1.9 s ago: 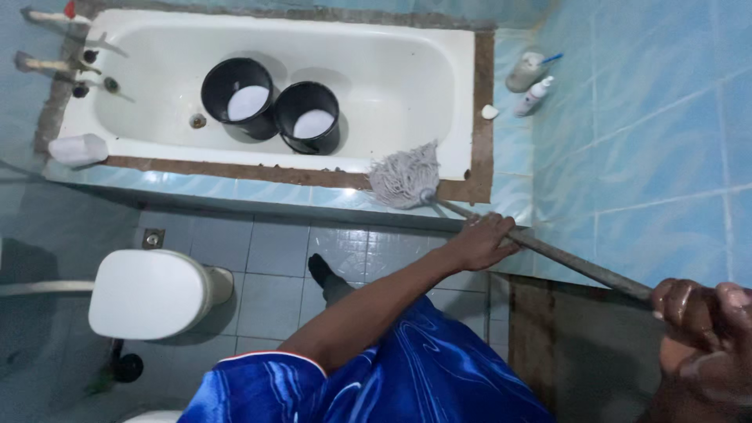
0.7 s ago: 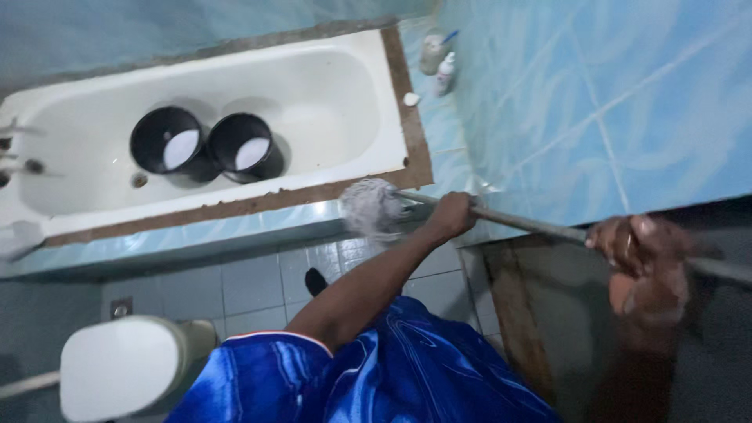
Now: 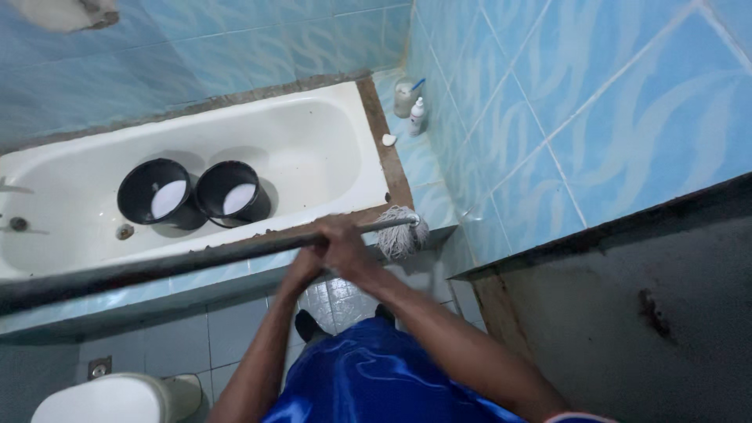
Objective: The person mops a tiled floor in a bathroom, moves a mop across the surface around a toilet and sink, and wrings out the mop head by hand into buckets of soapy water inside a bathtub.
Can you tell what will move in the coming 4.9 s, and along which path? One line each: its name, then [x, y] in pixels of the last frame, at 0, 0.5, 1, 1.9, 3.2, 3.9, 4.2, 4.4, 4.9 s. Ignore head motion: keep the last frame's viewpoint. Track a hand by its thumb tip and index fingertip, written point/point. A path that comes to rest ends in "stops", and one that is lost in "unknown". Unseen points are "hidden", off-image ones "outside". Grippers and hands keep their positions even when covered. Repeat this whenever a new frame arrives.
string mop with long handle: [294, 240] [265, 282] [289, 258] [286, 223] [295, 214] [242, 256] [175, 265] [200, 270] [259, 261]
left hand: [334, 247]/[335, 244] [170, 296]/[192, 328] [210, 261]/[214, 289] [211, 217]/[212, 242] [226, 225]/[224, 249] [132, 278]/[138, 305] [17, 312]/[41, 331] [69, 307]/[83, 328] [163, 268]/[167, 298]
right hand: [318, 241]/[316, 242] [284, 283]/[286, 278] [310, 259]/[310, 257] [315, 227]/[319, 223] [312, 214]/[317, 211] [265, 253]/[271, 255] [203, 266]/[208, 265] [226, 273]/[232, 268] [291, 265]/[296, 262]

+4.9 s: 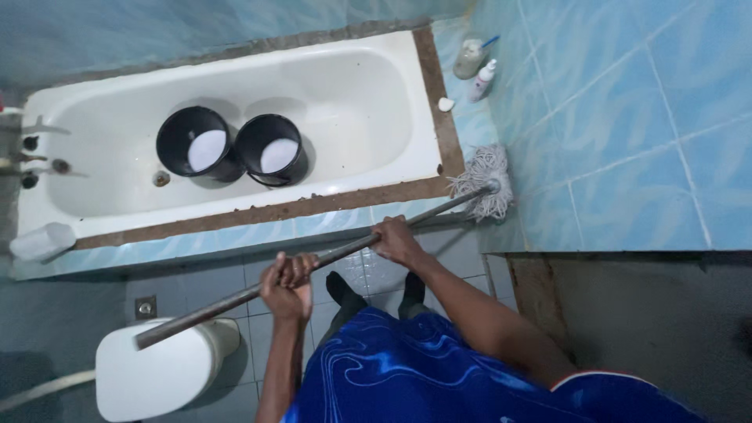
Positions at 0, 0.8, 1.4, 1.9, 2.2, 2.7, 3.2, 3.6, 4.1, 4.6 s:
string mop with long handle: [355, 246] [252, 219] [454, 180] [417, 188] [355, 199] [353, 213] [317, 236] [293, 242] [388, 215] [445, 243]
left hand: [276, 256]/[280, 287] [212, 224]/[221, 212] [326, 251]/[342, 249] [304, 254]/[320, 254] [307, 252]/[299, 233] [357, 222]/[348, 205] [295, 235]/[292, 232] [278, 233]/[263, 232] [439, 221]/[425, 208] [440, 252]/[432, 237]
right hand: [375, 247]/[379, 243] [278, 223]/[264, 222] [484, 154]/[491, 166] [452, 164]/[453, 172] [379, 178]/[383, 187] [460, 211]/[449, 219] [493, 231]/[474, 233] [389, 225]/[390, 234] unknown

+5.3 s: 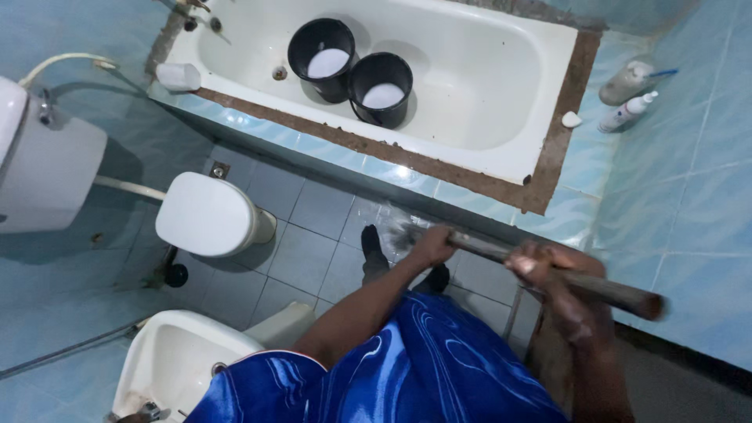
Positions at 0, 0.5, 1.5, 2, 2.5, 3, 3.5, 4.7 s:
string mop with long handle: [468, 242] [433, 243] [379, 228] [335, 237] [424, 295] [491, 344] [322, 274] [405, 301]
left hand: [457, 241]/[452, 237] [445, 248]/[442, 241] [411, 262]/[403, 258] [351, 253]/[351, 243] [449, 318]/[450, 303] [491, 374]/[481, 364] [369, 295]/[357, 293] [409, 331]/[416, 322]
right hand: [523, 255]/[527, 277] [385, 276]/[414, 281] [345, 263]/[346, 265] [296, 293]/[316, 299] [442, 376]/[455, 387] [430, 390]/[444, 398] [346, 313]/[345, 322] [360, 347]/[364, 346]

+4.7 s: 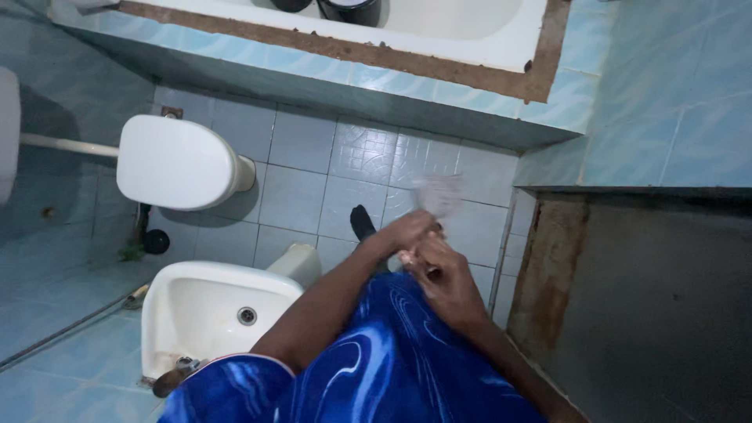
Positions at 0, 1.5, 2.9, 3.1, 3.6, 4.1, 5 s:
string mop with long handle: [432, 211] [565, 208] [484, 197] [473, 179] [387, 185] [334, 154] [423, 158]
left hand: [433, 245]/[438, 236] [581, 232]/[574, 226] [421, 201]/[413, 201] [417, 200]/[399, 204] [320, 215]/[296, 224] [361, 169]/[354, 173] [365, 123]/[365, 142]
right hand: [405, 258]/[406, 258] [483, 213]/[486, 204] [419, 191]/[435, 199] [406, 196]/[425, 195] [317, 213]/[337, 209] [315, 187]/[314, 177] [373, 146]/[374, 147]

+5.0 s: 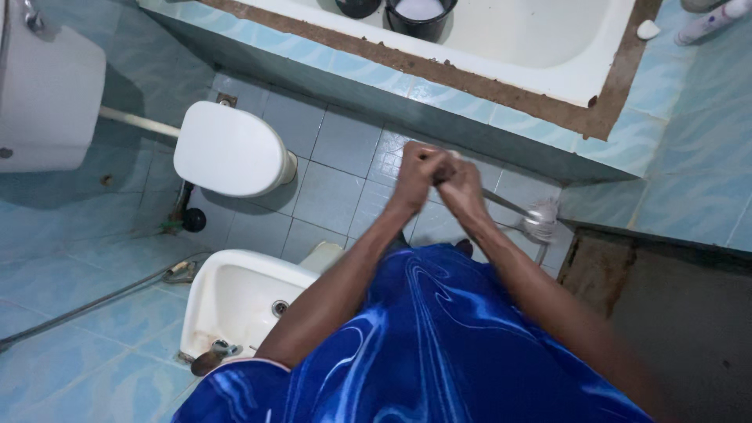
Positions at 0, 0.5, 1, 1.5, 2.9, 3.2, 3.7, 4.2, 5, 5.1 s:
string mop with long handle: [491, 196] [357, 172] [480, 191] [519, 178] [571, 167] [509, 147] [604, 168] [551, 168] [442, 142] [467, 150]
left hand: [445, 159]/[442, 176] [444, 171]/[437, 180] [552, 208]/[535, 206] [464, 157]/[461, 168] [526, 163]/[518, 182] [507, 172]/[507, 194] [665, 226]/[633, 234] [503, 157]/[499, 172] [533, 170]/[516, 173] [558, 179]/[534, 179]
right hand: [439, 176]/[438, 177] [387, 170]/[388, 167] [455, 164]/[454, 161] [460, 173]/[461, 174] [505, 182]/[508, 180] [454, 184]/[462, 182] [585, 213]/[595, 209] [483, 175]/[484, 176] [453, 155]/[453, 164] [473, 161]/[475, 172]

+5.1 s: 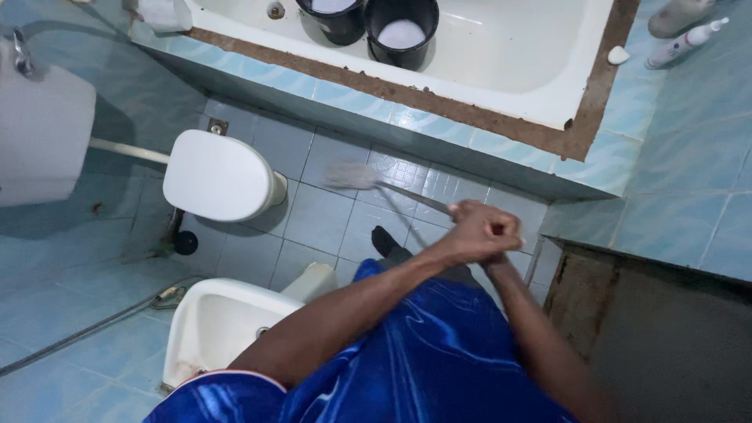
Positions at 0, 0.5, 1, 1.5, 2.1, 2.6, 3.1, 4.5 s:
string mop with long handle: [432, 203] [476, 220] [397, 204] [488, 217] [521, 248] [394, 232] [487, 245] [535, 233]
left hand: [516, 242]/[493, 242] [416, 195]/[419, 208] [369, 200]/[373, 174] [544, 244]/[535, 219] [535, 275]/[531, 265] [425, 240]/[415, 239] [537, 262]/[531, 253] [602, 272]/[610, 258]
right hand: [442, 208]/[444, 219] [430, 220]/[427, 215] [377, 202]/[389, 204] [606, 238]/[592, 240] [516, 319]/[542, 323] [441, 279]/[431, 270] [606, 302]/[610, 290] [634, 286]/[629, 278]

